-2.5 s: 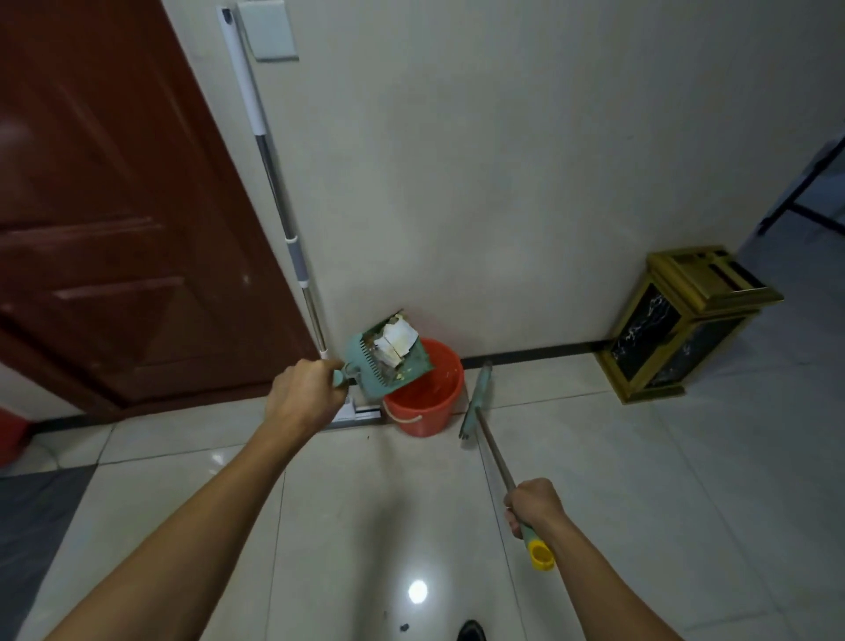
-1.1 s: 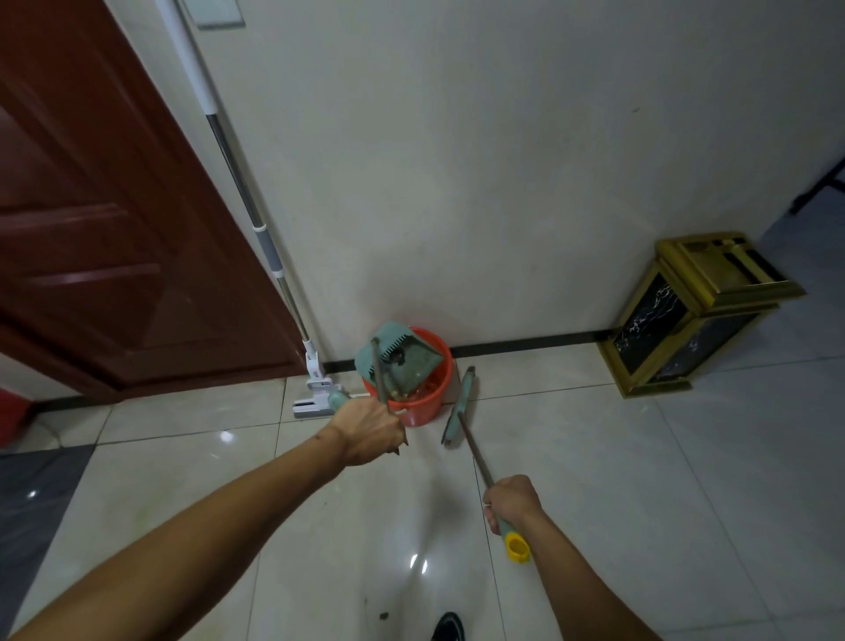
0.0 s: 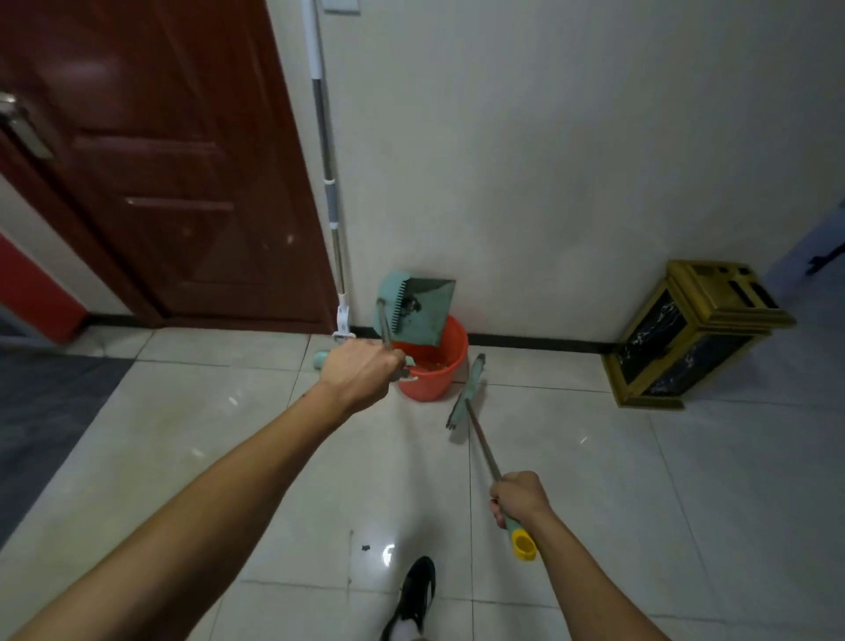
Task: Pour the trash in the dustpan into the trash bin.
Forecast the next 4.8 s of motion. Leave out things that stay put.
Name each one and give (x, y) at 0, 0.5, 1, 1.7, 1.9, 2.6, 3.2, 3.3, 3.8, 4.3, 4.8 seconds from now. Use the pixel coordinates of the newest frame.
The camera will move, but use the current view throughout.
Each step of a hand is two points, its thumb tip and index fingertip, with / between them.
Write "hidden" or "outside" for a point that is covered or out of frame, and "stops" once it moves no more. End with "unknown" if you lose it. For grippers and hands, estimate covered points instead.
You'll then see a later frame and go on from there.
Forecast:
green long-handled dustpan: (413, 311) (339, 429) (278, 627) outside outside outside outside outside outside outside outside
green broom with yellow tip: (483, 443) (457, 511) (414, 532) (411, 640) outside (403, 606) outside outside outside outside outside
left hand: (385, 365)/(392, 364) (314, 524)/(320, 498) outside outside outside outside outside outside outside outside outside
right hand: (501, 498)/(498, 499) (500, 568)/(495, 577) (463, 564)/(460, 557) outside outside (459, 631)/(458, 620) outside outside outside outside outside

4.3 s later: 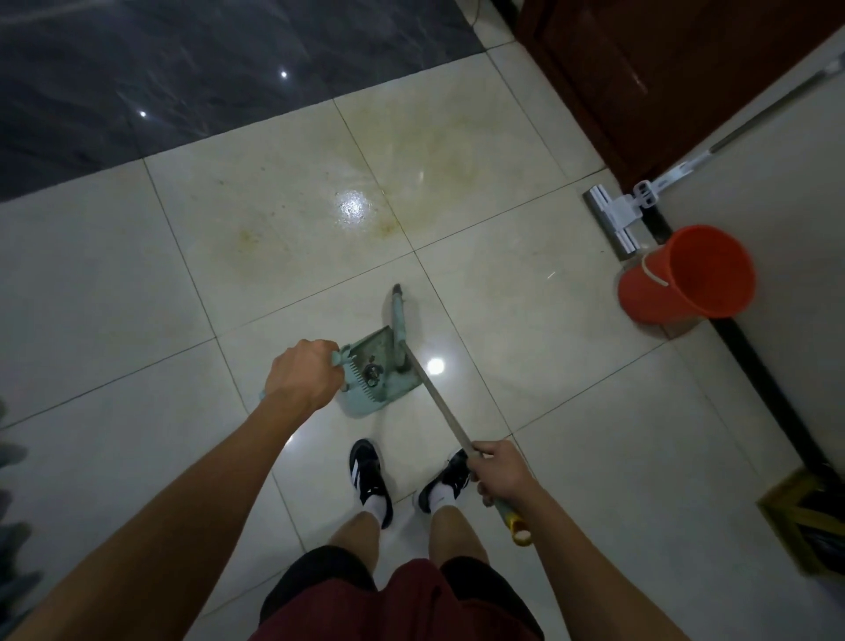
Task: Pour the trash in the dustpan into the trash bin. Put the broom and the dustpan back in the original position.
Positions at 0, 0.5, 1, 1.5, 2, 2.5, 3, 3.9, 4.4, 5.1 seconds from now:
green long-handled dustpan: (374, 373) (427, 356) (645, 295) outside outside outside outside outside outside outside
green broom with yellow tip: (444, 407) (525, 387) (690, 420) (810, 446) (841, 433) outside outside outside outside outside
left hand: (332, 367)/(331, 373) (390, 342)/(387, 345) (587, 280)/(574, 285) (829, 251)/(824, 249) outside outside outside outside outside outside
right hand: (476, 466)/(465, 457) (542, 455)/(537, 435) (680, 471)/(678, 471) (789, 492)/(787, 490) (821, 475)/(822, 475) (838, 435)/(840, 434) outside outside outside outside

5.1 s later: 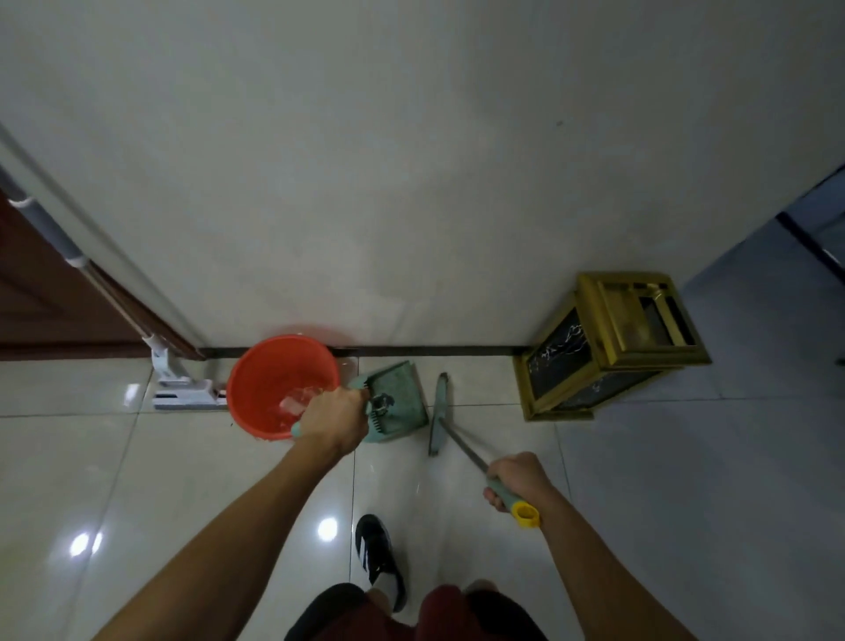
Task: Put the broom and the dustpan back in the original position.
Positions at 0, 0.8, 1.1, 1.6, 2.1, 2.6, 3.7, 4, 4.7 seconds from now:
green long-handled dustpan: (389, 402) (384, 373) (381, 379) (378, 389) (380, 390) (381, 384) (390, 380) (405, 359) (393, 381)
green broom with yellow tip: (467, 449) (436, 373) (422, 389) (400, 427) (402, 437) (398, 428) (374, 351) (391, 333) (385, 333)
left hand: (360, 409)/(362, 413) (369, 400)/(375, 380) (380, 428)/(383, 395) (383, 486)/(388, 436) (392, 493)/(414, 445) (397, 461)/(407, 434) (382, 349)/(376, 347) (399, 327)/(393, 322) (371, 384)/(360, 376)
right hand: (493, 478)/(493, 487) (456, 387)/(453, 394) (436, 407)/(436, 411) (412, 451)/(407, 460) (413, 470)/(410, 481) (454, 462)/(459, 467) (466, 376)/(466, 372) (482, 342)/(477, 338) (432, 373)/(428, 376)

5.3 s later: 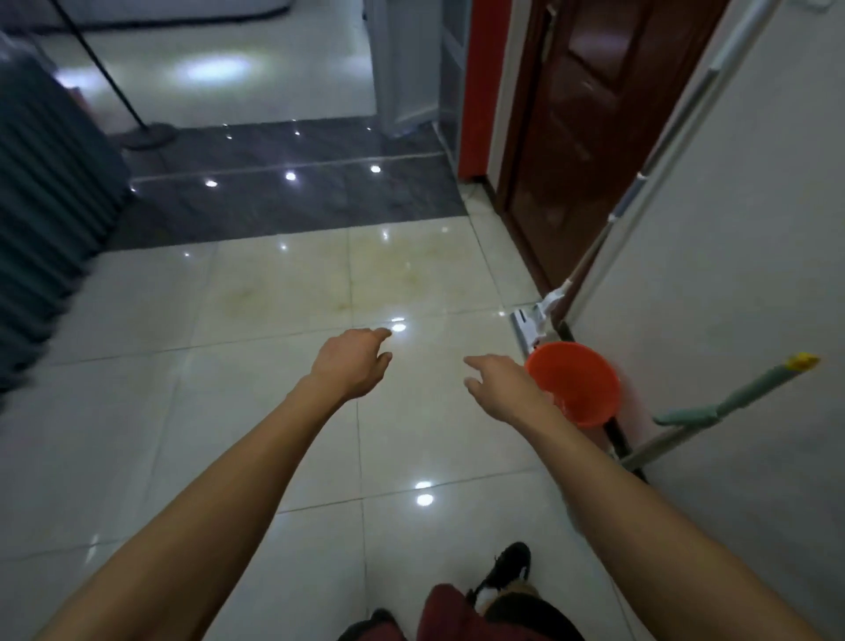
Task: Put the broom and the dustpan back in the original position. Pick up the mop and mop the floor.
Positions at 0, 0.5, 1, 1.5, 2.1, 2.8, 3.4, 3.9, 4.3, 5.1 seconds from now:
white sponge mop with metal pole: (629, 197) (629, 197) (629, 197) (629, 197) (629, 197) (629, 197) (629, 197) (629, 197) (636, 196) (591, 198)
left hand: (388, 349)/(386, 327) (266, 258)/(253, 224) (275, 204)/(261, 165) (331, 213)/(321, 183) (439, 168)/(430, 149) (488, 123)/(485, 113) (564, 121)/(562, 120) (620, 153)/(621, 158) (635, 182)/(646, 183) (586, 193)/(589, 197)
right hand: (467, 377)/(468, 357) (378, 269)/(379, 236) (385, 233)/(386, 198) (417, 236)/(419, 206) (506, 183)/(506, 167) (536, 143)/(541, 137) (603, 146)/(611, 145) (658, 162)/(667, 166) (674, 140)/(678, 142) (600, 151)/(604, 149)

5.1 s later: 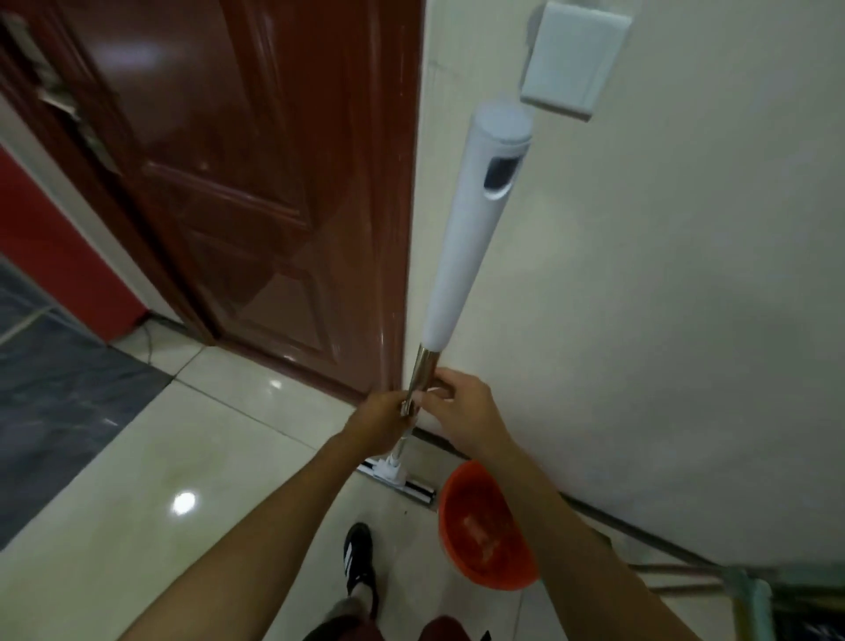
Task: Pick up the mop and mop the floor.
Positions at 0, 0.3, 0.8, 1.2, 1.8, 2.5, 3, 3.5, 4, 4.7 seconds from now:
white sponge mop with metal pole: (411, 403) (397, 469) (396, 633) outside outside outside outside outside outside outside
left hand: (411, 417)/(416, 414) (404, 490)/(405, 482) outside/(396, 630) outside outside outside outside outside outside outside
right hand: (416, 394)/(414, 382) (400, 497)/(396, 487) outside outside outside outside outside outside outside outside

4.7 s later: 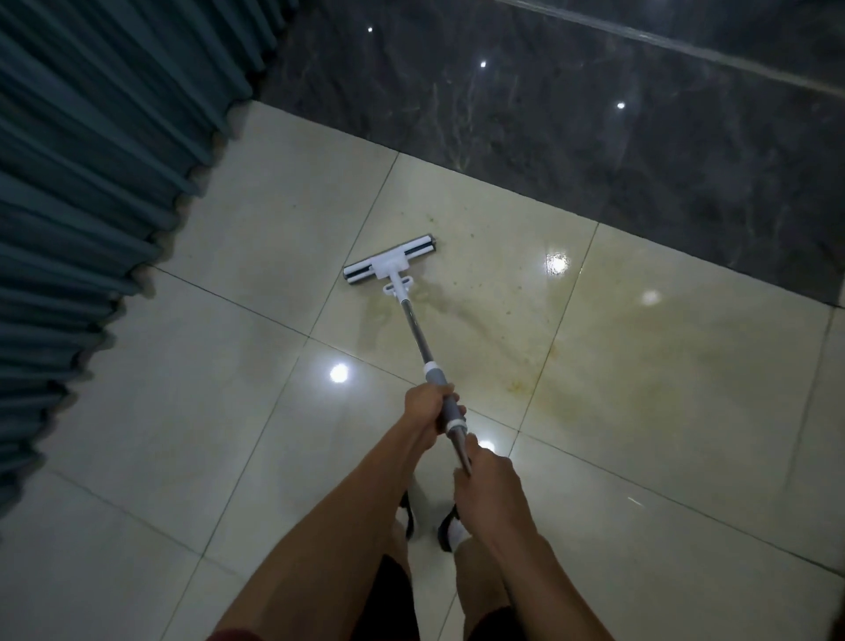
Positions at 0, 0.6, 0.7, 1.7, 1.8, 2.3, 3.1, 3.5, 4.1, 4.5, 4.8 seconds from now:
white sponge mop with metal pole: (445, 398) (348, 216) (339, 194) (335, 246) (338, 267) (387, 440) (335, 429) (321, 460) outside outside outside
left hand: (455, 394)/(453, 395) (365, 221)/(364, 224) (356, 202)/(355, 206) (353, 248)/(352, 245) (355, 268)/(354, 264) (404, 423)/(401, 423) (355, 418)/(352, 407) (341, 440)/(342, 444) outside outside outside
right hand: (464, 464)/(462, 441) (344, 245)/(354, 234) (336, 221)/(343, 213) (332, 296)/(338, 288) (338, 323)/(344, 315) (404, 534)/(402, 511) (329, 511)/(337, 488) (311, 549)/(324, 527) outside outside outside

